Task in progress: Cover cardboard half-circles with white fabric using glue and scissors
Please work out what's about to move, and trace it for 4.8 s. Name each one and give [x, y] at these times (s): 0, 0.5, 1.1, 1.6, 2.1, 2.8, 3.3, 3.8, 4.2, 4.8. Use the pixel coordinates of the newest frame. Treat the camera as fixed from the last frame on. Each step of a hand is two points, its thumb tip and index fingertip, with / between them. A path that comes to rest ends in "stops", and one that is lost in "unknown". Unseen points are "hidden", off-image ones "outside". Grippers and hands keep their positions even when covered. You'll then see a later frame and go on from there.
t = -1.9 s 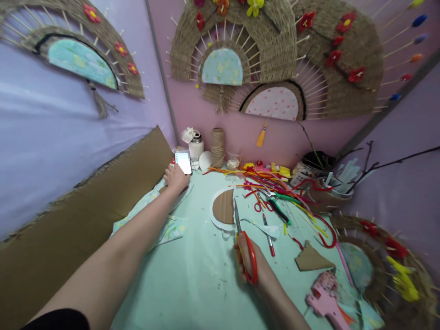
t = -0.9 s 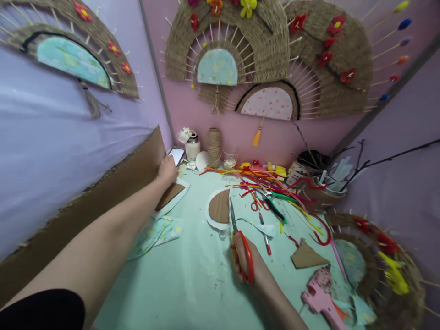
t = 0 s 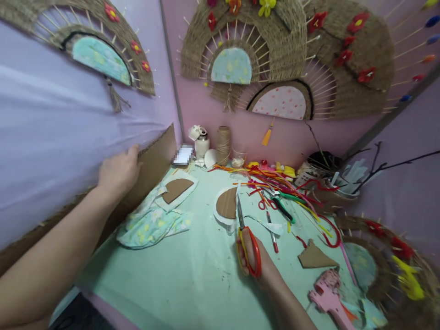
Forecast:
cardboard half-circle on white fabric: [228, 204] [228, 204] [228, 204] [228, 204] [231, 202] [224, 197] [210, 188] stops
large cardboard sheet: [103, 225] [99, 226] [94, 228] [120, 192] stops
right hand: [242, 225]/[236, 241] [242, 228]/[236, 240] [243, 228]/[236, 240] [244, 226]/[237, 241] [257, 223]/[239, 239] [254, 228]/[240, 238] [245, 236]/[241, 243] [242, 237]/[240, 247] [241, 235]/[242, 249] [235, 238]/[242, 250]

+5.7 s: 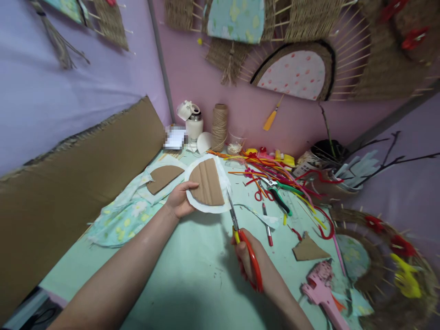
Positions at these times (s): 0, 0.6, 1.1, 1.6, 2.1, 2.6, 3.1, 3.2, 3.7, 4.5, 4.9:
red and yellow scissors: [238, 233] [238, 232] [238, 232] [240, 232] [241, 230] [242, 230] [243, 230] [243, 230] [245, 229] stops
cardboard half-circle on white fabric: [207, 183] [207, 183] [209, 187] [212, 190] [214, 192] [217, 197] [218, 197] [218, 198] [219, 204] [220, 208] [221, 212]
left hand: [199, 185]/[211, 176] [199, 186]/[211, 175] [200, 189]/[214, 181] [203, 192]/[217, 183] [204, 195]/[218, 185] [207, 201]/[222, 194] [208, 201]/[224, 194] [208, 202]/[224, 195] [209, 207]/[226, 199] [210, 211]/[226, 204] [210, 214]/[227, 206]
right hand: [238, 236]/[236, 249] [236, 235]/[234, 247] [238, 237]/[235, 246] [238, 233]/[237, 245] [243, 235]/[236, 245] [244, 235]/[236, 243] [241, 231]/[238, 241] [243, 232]/[239, 242] stops

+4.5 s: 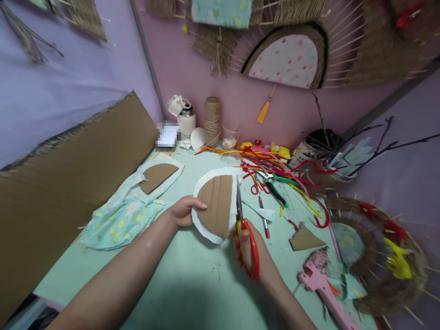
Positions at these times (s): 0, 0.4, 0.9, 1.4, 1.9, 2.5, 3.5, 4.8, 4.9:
red and yellow scissors: [241, 223] [242, 222] [244, 221] [246, 221] [254, 215] [282, 213] [273, 213] [265, 212] [265, 212]
cardboard half-circle on white fabric: [216, 204] [216, 208] [216, 209] [217, 214] [219, 217] [228, 207] [214, 193] [219, 201] [219, 201]
left hand: [205, 208]/[222, 200] [205, 210]/[222, 201] [204, 211]/[222, 202] [203, 215]/[222, 207] [203, 219]/[221, 212] [199, 193]/[219, 197] [221, 198]/[226, 190] [228, 207]/[236, 200] [228, 207]/[235, 200]
right hand: [240, 227]/[236, 237] [242, 226]/[237, 237] [244, 226]/[238, 235] [244, 224]/[240, 234] [257, 218]/[244, 222] [256, 211]/[265, 215] [248, 211]/[256, 214] [245, 213]/[252, 215] [244, 214]/[252, 215]

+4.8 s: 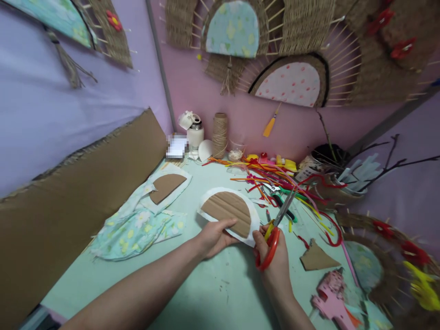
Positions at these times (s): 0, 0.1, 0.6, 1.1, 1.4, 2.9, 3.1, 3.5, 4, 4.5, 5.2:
red and yellow scissors: [275, 226] [275, 226] [278, 227] [274, 227] [273, 228] [237, 237] [231, 240] [236, 238] stops
cardboard half-circle on white fabric: [228, 214] [228, 213] [227, 211] [221, 206] [223, 209] [197, 186] [197, 186] stops
left hand: [237, 220]/[244, 213] [236, 220]/[243, 213] [234, 218]/[239, 209] [228, 210]/[232, 203] [230, 212]/[233, 203] [208, 191]/[208, 179] [209, 191]/[207, 178] [212, 194]/[213, 181] [213, 196]/[214, 183] [213, 196]/[213, 182] [210, 193]/[210, 181]
right hand: [254, 227]/[262, 229] [253, 227]/[261, 229] [255, 225]/[262, 232] [255, 227]/[259, 232] [257, 225]/[259, 230] [231, 244]/[227, 245] [227, 247]/[229, 254] [229, 244]/[231, 252] [231, 241]/[231, 252] [231, 242]/[232, 253] [233, 245]/[232, 254]

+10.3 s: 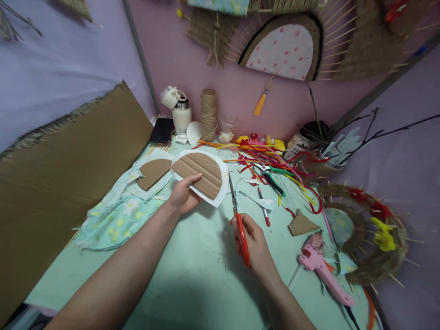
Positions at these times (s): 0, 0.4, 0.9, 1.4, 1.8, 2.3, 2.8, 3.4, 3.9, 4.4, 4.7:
red and yellow scissors: [236, 214] [235, 216] [236, 215] [236, 215] [236, 216] [235, 216] [241, 212] [244, 211] [255, 207] [255, 206] [247, 197]
cardboard half-circle on white fabric: [200, 174] [199, 174] [200, 176] [199, 175] [200, 177] [200, 177] [199, 177] [206, 189] [216, 206] [216, 204] [216, 201]
left hand: [203, 176]/[207, 167] [201, 175]/[207, 167] [202, 177]/[208, 169] [200, 176]/[206, 169] [201, 178]/[206, 172] [201, 179]/[206, 172] [199, 179]/[207, 172] [209, 193]/[213, 181] [220, 197]/[226, 185] [218, 196]/[211, 158] [216, 189]/[213, 162]
right hand: [232, 218]/[235, 230] [230, 219]/[232, 229] [231, 218]/[234, 230] [231, 220]/[235, 230] [231, 220]/[231, 230] [231, 219]/[236, 232] [236, 215]/[235, 225] [240, 213]/[238, 220] [250, 208]/[247, 215] [245, 208]/[243, 211] [229, 209]/[240, 202]

